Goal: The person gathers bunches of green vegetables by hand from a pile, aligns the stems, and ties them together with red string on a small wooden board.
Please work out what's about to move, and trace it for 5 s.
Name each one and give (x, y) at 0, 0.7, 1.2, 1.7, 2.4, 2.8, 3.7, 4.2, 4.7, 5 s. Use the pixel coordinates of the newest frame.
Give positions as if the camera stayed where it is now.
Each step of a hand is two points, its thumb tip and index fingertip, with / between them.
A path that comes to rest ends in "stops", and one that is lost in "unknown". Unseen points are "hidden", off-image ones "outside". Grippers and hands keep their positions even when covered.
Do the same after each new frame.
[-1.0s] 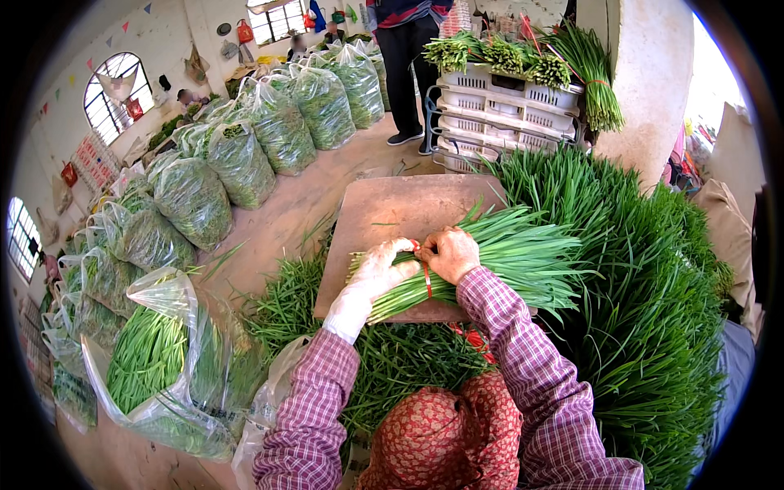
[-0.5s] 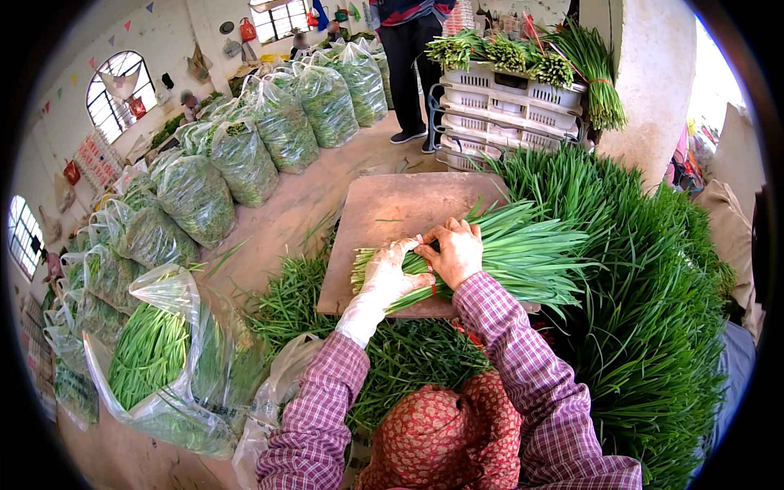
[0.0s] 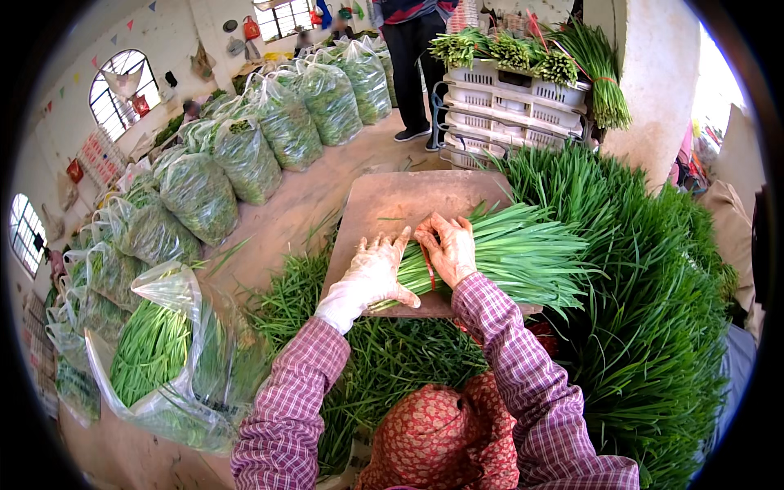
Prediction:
bunch of green chives: (475, 257) (463, 266) (463, 267) (471, 261) (382, 245) (337, 231) (408, 146) (444, 148) (498, 242) (482, 243)
red string: (429, 265) (425, 252) (430, 239) (430, 225) (410, 221) (392, 260) (427, 243) (442, 237) (443, 229) (424, 245)
left hand: (412, 298)/(404, 227) (421, 259)/(402, 229) (431, 249)/(424, 244) (428, 249)/(423, 244) (343, 287)/(421, 307) (287, 212)/(354, 199) (424, 242)/(410, 207) (452, 199)/(440, 165) (432, 303)/(414, 224) (400, 307)/(395, 224)
right hand: (419, 233)/(423, 233) (417, 209)/(418, 211) (435, 204)/(433, 206) (430, 230)/(431, 227) (422, 172)/(400, 171) (409, 226)/(394, 237) (456, 210)/(444, 208) (475, 223)/(462, 219) (441, 230)/(431, 234) (415, 213)/(406, 218)

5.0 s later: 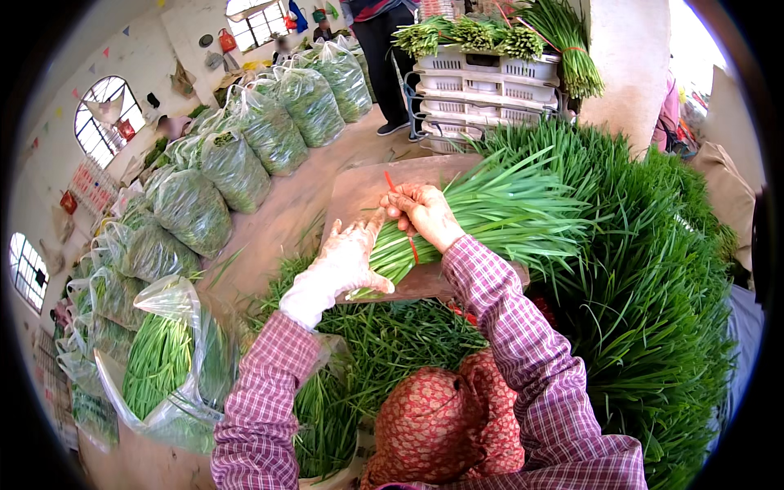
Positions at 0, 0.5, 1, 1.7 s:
bunch of green chives: (463, 223) (453, 231) (451, 226) (447, 232)
right hand: (393, 200)/(385, 206) (394, 191)/(389, 195) (447, 238)/(447, 230) (464, 231)/(471, 230)

